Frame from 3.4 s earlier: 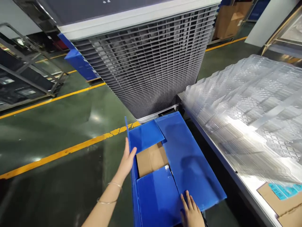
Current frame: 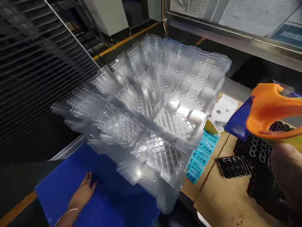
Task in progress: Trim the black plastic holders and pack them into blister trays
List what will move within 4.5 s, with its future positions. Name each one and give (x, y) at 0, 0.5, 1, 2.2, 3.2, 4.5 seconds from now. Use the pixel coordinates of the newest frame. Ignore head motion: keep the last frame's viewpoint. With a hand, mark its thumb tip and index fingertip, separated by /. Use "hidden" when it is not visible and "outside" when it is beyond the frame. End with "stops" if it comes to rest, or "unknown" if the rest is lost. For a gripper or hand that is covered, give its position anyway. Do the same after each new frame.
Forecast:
blue corrugated plastic box: (97, 192) (98, 201) (98, 209) (94, 188) (79, 186) (79, 186)
orange and blue tape dispenser: hidden hidden hidden (119, 205) (66, 201) (67, 224)

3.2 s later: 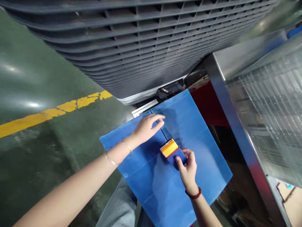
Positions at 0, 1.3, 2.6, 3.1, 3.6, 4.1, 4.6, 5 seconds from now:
orange and blue tape dispenser: (173, 153) (179, 176) (180, 182) stops
left hand: (164, 124)/(165, 119) (172, 172)/(176, 174) (178, 186)/(181, 189) (178, 179)/(178, 185) (178, 181)/(180, 189) (177, 185)/(178, 191) stops
right hand: (177, 155)/(181, 153) (184, 185)/(178, 178) (183, 191)/(176, 179) (180, 190)/(177, 180) (181, 191)/(176, 180) stops

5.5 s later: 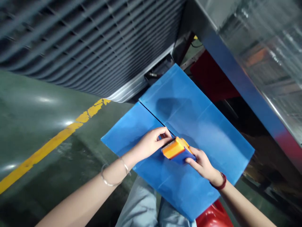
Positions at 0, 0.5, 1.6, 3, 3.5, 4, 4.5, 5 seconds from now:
blue corrugated plastic box: (177, 139) (177, 139) (177, 139) hidden (181, 147) (201, 156) (218, 162) (222, 163)
orange and blue tape dispenser: (178, 151) (165, 129) (149, 116) (148, 116) (150, 116) (222, 182) (248, 203) (248, 202)
left hand: (170, 139)/(170, 141) (134, 99)/(133, 101) (117, 83)/(122, 85) unknown
right hand: (187, 161)/(190, 163) (164, 131)/(173, 139) (147, 113)/(157, 123) (147, 114)/(155, 123) (147, 114)/(156, 124) (226, 184)/(229, 192) (255, 207)/(252, 211) (252, 205)/(254, 212)

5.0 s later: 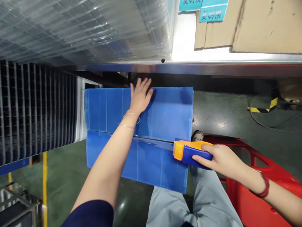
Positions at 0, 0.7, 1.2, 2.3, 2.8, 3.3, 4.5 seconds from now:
blue corrugated plastic box: (140, 136) (135, 136) (135, 136) (139, 127) (166, 121) (170, 117) (141, 133)
orange and blue tape dispenser: (193, 153) (189, 148) (188, 147) (235, 155) (201, 134) (199, 136) (287, 170)
left hand: (150, 91)/(150, 83) (154, 93)/(153, 87) (151, 105)/(148, 92) (167, 139)/(166, 128) (191, 139)/(181, 122) (189, 138)/(177, 122) (208, 152)/(206, 141)
right hand: (192, 155)/(206, 160) (188, 149)/(199, 152) (186, 148)/(196, 150) (231, 158)/(242, 159) (201, 137)/(206, 138) (196, 135)/(199, 136) (301, 175)/(285, 171)

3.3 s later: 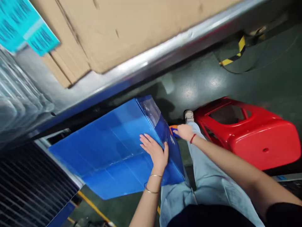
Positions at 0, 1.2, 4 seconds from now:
blue corrugated plastic box: (120, 151) (110, 173) hidden
orange and blue tape dispenser: (174, 131) (244, 138) hidden
left hand: (162, 143)/(143, 137) (183, 148)/(179, 136) unknown
right hand: (171, 133)/(175, 132) (253, 141)/(244, 137) unknown

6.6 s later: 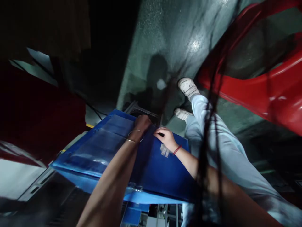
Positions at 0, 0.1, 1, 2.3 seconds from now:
left hand: (153, 122)/(151, 120) (153, 122)/(150, 121) (155, 123)/(152, 123) (154, 152)/(155, 148)
right hand: (152, 132)/(153, 133) (151, 132)/(153, 133) (154, 121)/(155, 120) (149, 129)/(149, 124)

